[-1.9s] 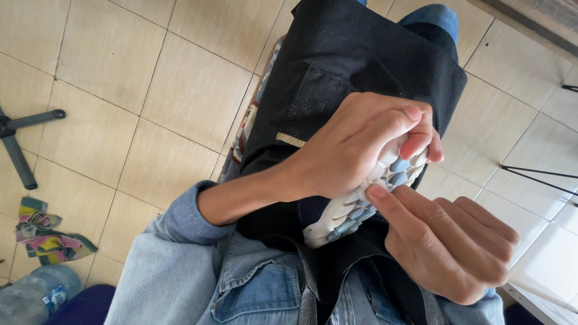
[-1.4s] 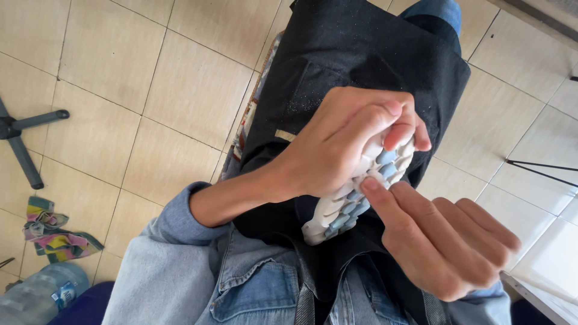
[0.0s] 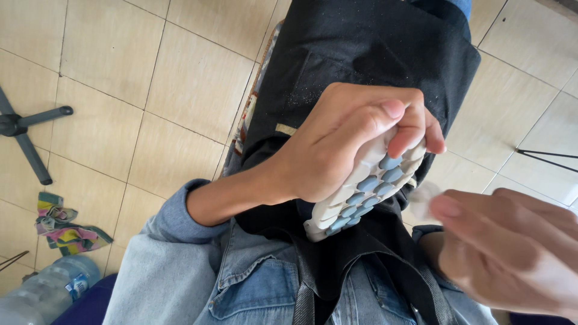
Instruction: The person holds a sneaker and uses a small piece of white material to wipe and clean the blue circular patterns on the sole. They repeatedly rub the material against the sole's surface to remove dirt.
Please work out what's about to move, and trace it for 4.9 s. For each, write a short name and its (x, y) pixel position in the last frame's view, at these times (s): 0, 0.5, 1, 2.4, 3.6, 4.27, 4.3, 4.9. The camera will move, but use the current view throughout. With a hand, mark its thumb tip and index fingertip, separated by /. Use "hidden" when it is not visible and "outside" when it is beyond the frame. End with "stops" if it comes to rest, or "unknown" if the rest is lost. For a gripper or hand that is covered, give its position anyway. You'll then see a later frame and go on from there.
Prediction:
navy sneaker with white and blue sole: (366, 188) (367, 195) (365, 200) (370, 193) (367, 187) (372, 188) (371, 186) (369, 193)
small white cleaning wad: (422, 200) (450, 201) (379, 178) (445, 178) (452, 183) (457, 167) (457, 170) (468, 186)
left hand: (397, 104)/(387, 161) (396, 119)/(440, 156) (403, 119)/(443, 150) (405, 112)/(443, 156) (395, 113)/(436, 147) (405, 114)/(444, 148) (402, 114)/(444, 147) (398, 124)/(439, 155)
right hand: (484, 213)/(444, 208) (493, 204)/(466, 185) (404, 173)/(389, 182) (476, 186)/(468, 174) (463, 183)/(539, 230) (468, 170)/(470, 197) (474, 165)/(476, 210) (519, 180)/(480, 187)

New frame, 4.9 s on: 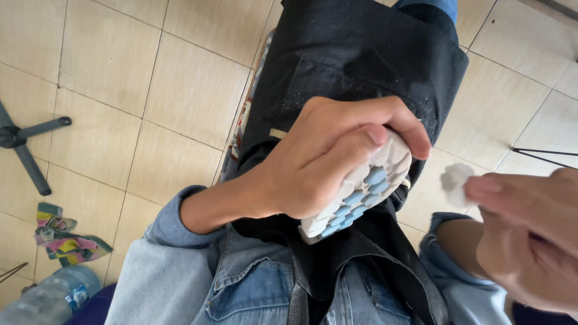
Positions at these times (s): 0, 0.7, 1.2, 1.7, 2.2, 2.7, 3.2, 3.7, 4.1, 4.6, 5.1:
navy sneaker with white and blue sole: (359, 192) (370, 203) (366, 199) (342, 176) (321, 231) (317, 223) (323, 215) (323, 198) (348, 171) (358, 177) (353, 176)
small white cleaning wad: (457, 184) (399, 181) (389, 183) (431, 173) (388, 214) (355, 287) (321, 308) (325, 274) (447, 245) (328, 288) (346, 255)
thin metal pick: hidden hidden hidden hidden hidden hidden (360, 296) (363, 262) hidden hidden hidden
left hand: (382, 125)/(424, 155) (386, 143)/(428, 158) (387, 138)/(420, 153) (358, 121)/(398, 129) (325, 252)/(339, 211) outside/(314, 253) outside/(321, 245) (289, 308)/(321, 236) (297, 279)/(336, 213) (319, 276)/(346, 211) (316, 277)/(364, 222)
right hand: (506, 178)/(468, 185) (438, 183)/(410, 176) (429, 203)/(395, 185) (457, 174)/(442, 164) (402, 207)/(400, 202) (376, 290)/(358, 277) (338, 304)/(337, 292) (348, 288)/(333, 269) (440, 242)/(464, 253) (346, 288)/(335, 285) (367, 254)/(354, 248)

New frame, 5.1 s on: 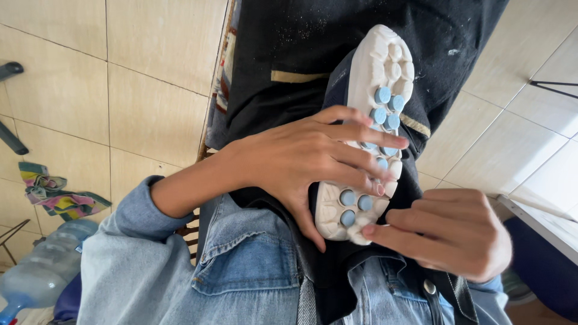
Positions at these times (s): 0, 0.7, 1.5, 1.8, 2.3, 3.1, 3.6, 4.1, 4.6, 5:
small white cleaning wad: (359, 233) (351, 223) (373, 213) (344, 222) (374, 218) (403, 222) (374, 219) (361, 219) (372, 223) (373, 215)
thin metal pick: hidden (390, 237) (404, 217) (386, 230) hidden hidden hidden (403, 239) hidden hidden
left hand: (324, 258)/(382, 194) (325, 258)/(375, 193) (326, 260)/(372, 197) (325, 257)/(372, 193) (330, 257)/(373, 193) (334, 261)/(378, 189) (334, 256)/(376, 191) (344, 257)/(382, 187) (360, 256)/(389, 186) (363, 257)/(389, 186)
right hand: (385, 231)/(369, 224) (369, 230)/(358, 222) (396, 227)/(382, 216) (362, 228)/(354, 220) (399, 231)/(389, 223) (434, 235)/(412, 229) (394, 220)/(383, 217) (385, 229)/(368, 225) (396, 233)/(381, 226) (405, 226)/(381, 216)

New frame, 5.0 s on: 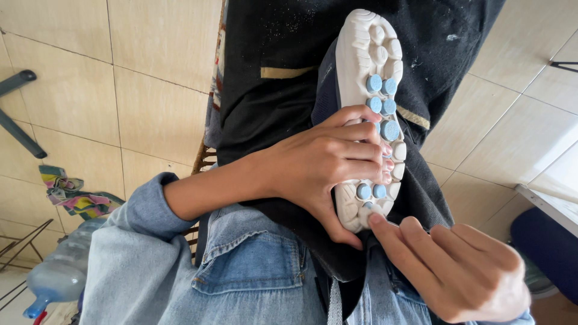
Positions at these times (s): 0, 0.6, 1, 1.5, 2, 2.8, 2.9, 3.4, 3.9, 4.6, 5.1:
small white cleaning wad: (370, 214) (367, 216) (351, 219) (346, 221) (358, 212) (358, 209) (350, 216) (364, 214) (417, 150) (410, 135) (406, 132)
left hand: (360, 257)/(387, 183) (355, 255)/(382, 183) (347, 260)/(381, 182) (348, 257)/(370, 184) (347, 259)/(372, 185) (347, 258)/(374, 185) (346, 257)/(372, 185) (346, 257)/(377, 185) (405, 194)/(437, 107) (410, 150)/(408, 138) (402, 186)/(420, 116)
right hand: (403, 225)/(379, 215) (398, 235)/(375, 218) (383, 217)/(365, 209) (372, 220)/(361, 216) (381, 213)/(367, 206) (387, 206)/(368, 206) (381, 207)/(364, 208) (402, 206)/(378, 209) (432, 150)/(428, 143) (411, 136)/(413, 130) (418, 130)/(422, 122)

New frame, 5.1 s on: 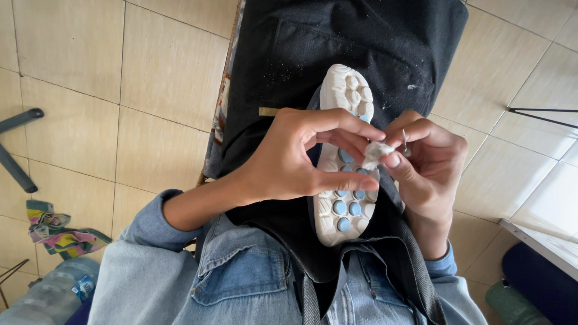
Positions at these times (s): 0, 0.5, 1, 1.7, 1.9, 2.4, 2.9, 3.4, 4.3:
small white cleaning wad: (376, 153) (385, 151) (375, 152) (374, 150) (373, 151) (363, 139) (367, 147) (370, 173) (379, 179)
thin metal pick: (405, 143) (401, 154) (398, 155) (393, 154) (393, 153) (380, 150) hidden hidden hidden
left hand: (373, 191)/(383, 139) (372, 170)/(370, 137) (365, 174)/(367, 144) (364, 160)/(371, 151) (365, 162)/(368, 153) (363, 152)/(362, 140) (357, 153)/(366, 139) (368, 182)/(373, 166) (351, 227)/(374, 152)
right hand: (386, 153)/(390, 148) (394, 147)/(410, 157) (375, 158)/(386, 142) (370, 154)/(381, 144) (373, 150)/(384, 146) (383, 153)/(388, 142) (382, 139)/(381, 150) (380, 169)/(379, 178) (391, 177)/(392, 184)

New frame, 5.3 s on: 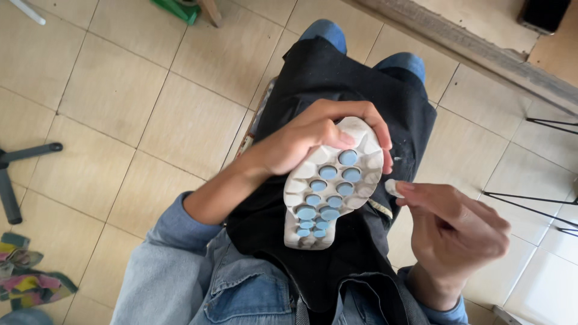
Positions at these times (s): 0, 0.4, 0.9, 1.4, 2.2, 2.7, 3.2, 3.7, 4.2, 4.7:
navy sneaker with white and blue sole: (330, 181) (346, 197) (343, 206) (342, 202) (342, 204) (337, 198) (333, 188) (336, 192) (341, 195) (343, 195)
small white cleaning wad: (392, 188) (393, 184) (394, 198) (372, 175) (386, 190) (364, 178) (360, 178) (364, 180) (372, 182) (391, 188)
left hand: (356, 139)/(388, 152) (380, 143)/(404, 168) (377, 155)/(399, 172) (373, 152)/(388, 167) (365, 150)/(387, 168) (359, 144)/(382, 162) (353, 136)/(377, 153) (357, 140)/(381, 155) (367, 144)/(389, 160) (371, 142)/(397, 160)
right hand: (411, 177)/(406, 188) (416, 180)/(407, 190) (421, 194)/(411, 194) (391, 182)/(380, 187) (451, 188)/(398, 188) (422, 178)/(373, 181) (397, 178)/(369, 182) (397, 177)/(374, 186) (403, 180)/(381, 188) (424, 187)/(405, 190)

